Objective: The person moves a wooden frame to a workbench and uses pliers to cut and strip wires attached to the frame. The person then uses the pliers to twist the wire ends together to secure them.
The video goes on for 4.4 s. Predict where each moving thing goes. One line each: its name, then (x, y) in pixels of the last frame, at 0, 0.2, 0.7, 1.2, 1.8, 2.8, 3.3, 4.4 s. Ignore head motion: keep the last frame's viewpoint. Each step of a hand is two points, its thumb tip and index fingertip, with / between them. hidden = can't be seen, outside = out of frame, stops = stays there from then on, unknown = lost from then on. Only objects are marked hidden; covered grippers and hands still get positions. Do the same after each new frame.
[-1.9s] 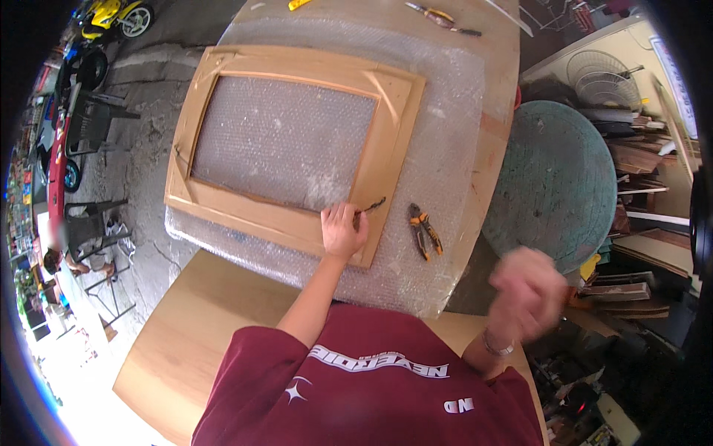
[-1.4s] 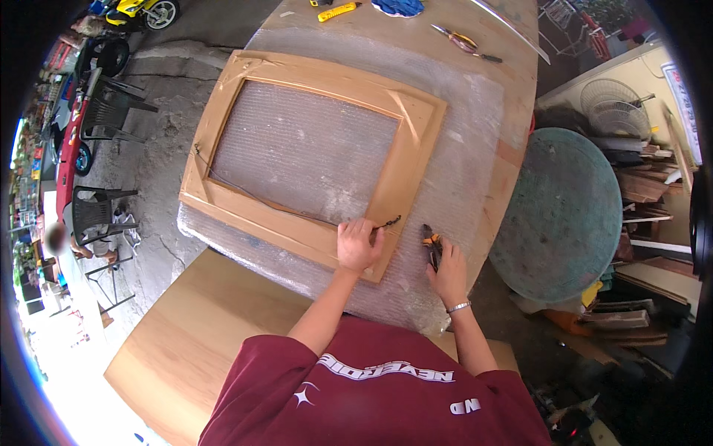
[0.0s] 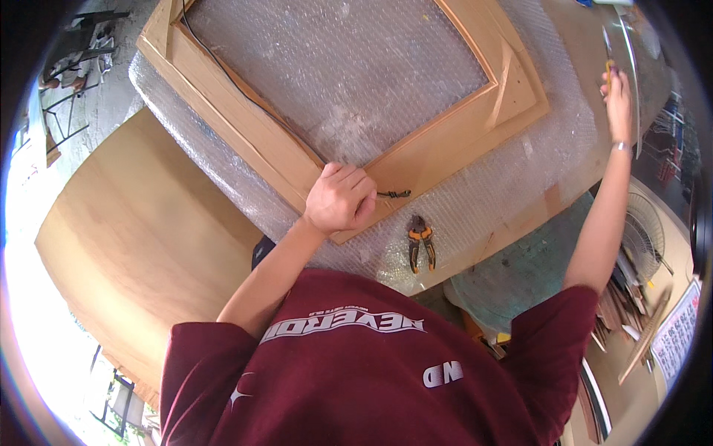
yellow-handled needle-nose pliers: (609, 65) (528, 139) (359, 194) (301, 210) (288, 218) (336, 238) (351, 229) (386, 227)
black hanging wire: (265, 111) (272, 115) (323, 127) (331, 138) (334, 137) (318, 128) (316, 131) (347, 110)
left hand: (371, 193)/(369, 192) (372, 198)/(377, 191) (385, 186)/(373, 177) (383, 201)/(376, 193) (383, 205)/(377, 194) (387, 185)/(375, 176) (399, 197)/(380, 184) (408, 175)/(408, 164)
right hand: (611, 72)/(613, 70) (551, 148)/(557, 144) (447, 183)/(477, 180) (423, 174)/(454, 157) (415, 189)/(439, 174) (440, 210)/(461, 211) (455, 194)/(478, 190) (443, 230)/(458, 238)

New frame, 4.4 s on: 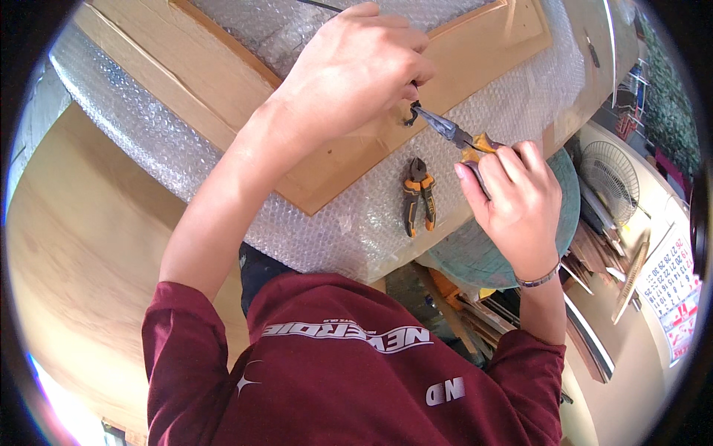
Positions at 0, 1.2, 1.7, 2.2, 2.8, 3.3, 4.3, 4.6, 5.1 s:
yellow-handled needle-nose pliers: (466, 142) (450, 129) (442, 126) (469, 115) (444, 92) (464, 141) (452, 133) stops
black hanging wire: (323, 6) (329, 13) (341, 19) (284, 50) (295, 46) (284, 45) (260, 29) (259, 30) (252, 30)
left hand: (414, 95)/(415, 78) (405, 81)/(401, 75) (401, 88)/(399, 86) (390, 124)/(376, 116) (380, 132)/(386, 122) (399, 127)/(377, 123) (377, 109)/(373, 97) (380, 108)/(377, 97) (371, 112)/(370, 101)
right hand: (464, 169)/(489, 178) (456, 163)/(474, 168) (455, 170)/(455, 173) (476, 129)/(511, 141) (460, 90)/(508, 69) (465, 153)/(491, 174) (456, 146)/(468, 160) (457, 148)/(480, 158) (440, 157)/(457, 131)

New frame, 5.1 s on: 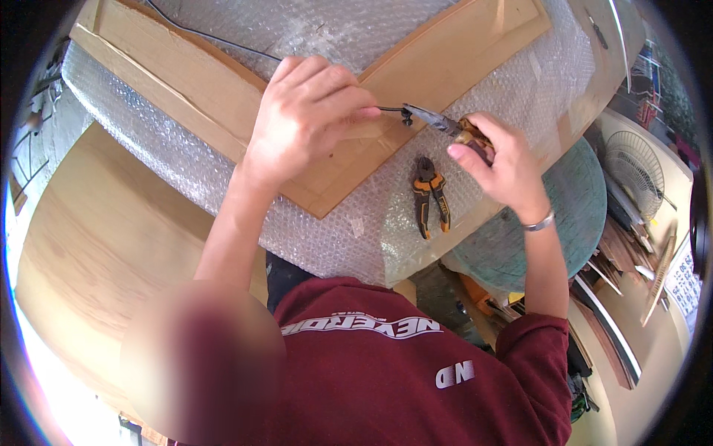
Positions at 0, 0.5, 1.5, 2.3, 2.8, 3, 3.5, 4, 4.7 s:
yellow-handled needle-nose pliers: (456, 130) (454, 136) (489, 78) (422, 54) (457, 98) (451, 134) (420, 160) (425, 157) (419, 146)
black hanging wire: (245, 48) (406, 112) (262, 36) (290, 30) (289, 42) (261, 56) (254, 69) (398, 114) (249, 48)
left hand: (368, 114)/(364, 103) (401, 94)/(393, 85) (387, 111)/(378, 98) (391, 121)/(395, 107) (388, 131)/(397, 111) (380, 137)/(373, 126) (365, 115)/(351, 109) (399, 86)/(387, 74) (382, 101)/(364, 94)
right hand: (447, 155)/(464, 127) (464, 146)/(477, 120) (495, 97)/(526, 91) (431, 76)/(446, 52) (464, 118)/(477, 91) (441, 146)/(468, 135) (429, 162)/(407, 177) (413, 180)/(446, 154) (413, 180)/(439, 177)

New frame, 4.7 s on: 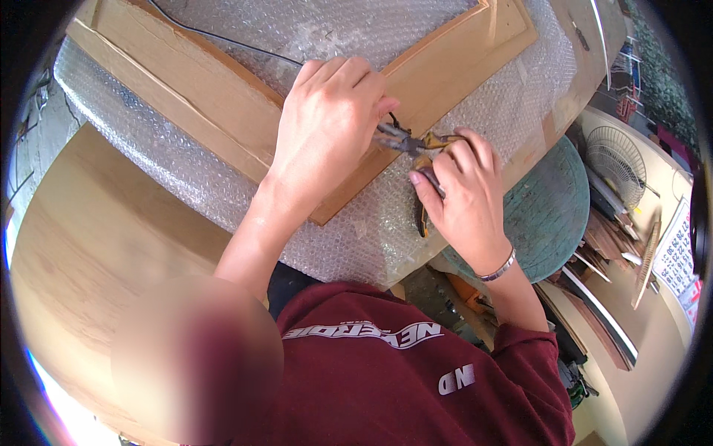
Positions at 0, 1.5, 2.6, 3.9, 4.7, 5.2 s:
yellow-handled needle-nose pliers: (421, 148) (438, 157) (449, 184) (363, 210) (392, 217) (400, 227)
black hanging wire: (262, 50) (246, 73) (260, 34) (211, 53) (224, 56) (237, 62)
left hand: (390, 106)/(374, 99) (361, 126)/(347, 124) (387, 115)/(377, 103) (357, 130)/(344, 130) (360, 125)/(344, 117) (359, 121)/(335, 119)
right hand: (416, 180)/(441, 176) (429, 174)/(456, 190) (452, 195)/(445, 213) (378, 213)/(354, 232) (403, 219)/(390, 245) (413, 222)/(405, 249)

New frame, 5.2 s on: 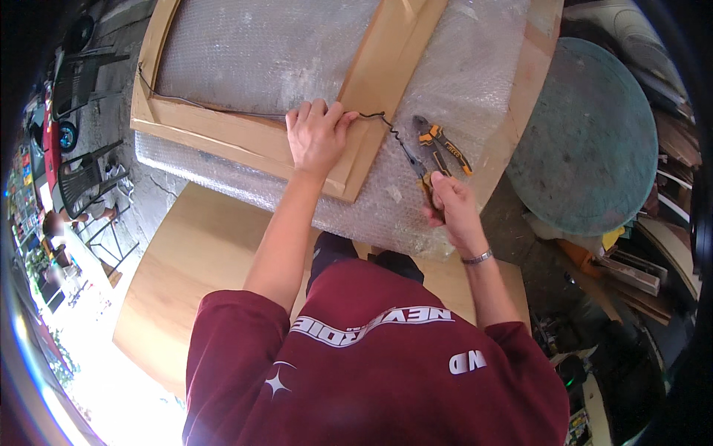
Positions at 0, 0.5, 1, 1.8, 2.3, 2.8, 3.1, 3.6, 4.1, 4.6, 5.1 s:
yellow-handled needle-nose pliers: (424, 181) (403, 189) (421, 183) (418, 180) (420, 178) (411, 187) (408, 195) (425, 181) (422, 180) (426, 183) (411, 198)
black hanging wire: (256, 114) (258, 108) (279, 105) stops
left hand: (354, 114)/(338, 120) (355, 111)/(345, 104) (370, 117)/(369, 110) (369, 120)/(376, 114) (368, 118)/(374, 113) (366, 120)/(373, 115) stops
right hand: (434, 173)/(438, 200) (423, 186)/(417, 214) (410, 197)/(424, 198) (408, 193)/(422, 197) (413, 189)/(427, 194) (417, 193)/(420, 215) (431, 192)/(427, 220) (418, 199)/(432, 203) (416, 196)/(432, 197) (433, 187)/(440, 212) (426, 201)/(419, 225)

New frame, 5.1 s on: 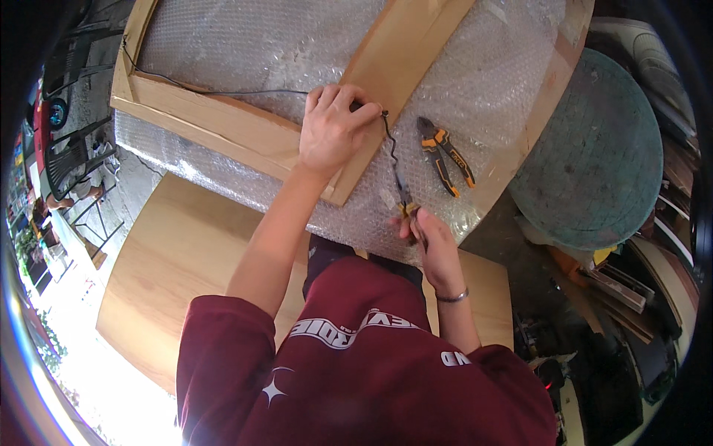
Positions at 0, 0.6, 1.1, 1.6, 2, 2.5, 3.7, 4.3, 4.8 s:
yellow-handled needle-nose pliers: (407, 204) (433, 188) (427, 180) (430, 193) (419, 204) (429, 195) (417, 197) (429, 191) (416, 177)
right hand: (423, 209)/(413, 234) (432, 206)/(445, 205) (424, 197)/(440, 199) (426, 209)/(438, 226) (442, 202)/(438, 233) (418, 215)/(434, 219) (440, 198)/(436, 230) (429, 208)/(441, 218) (416, 189)/(426, 201)

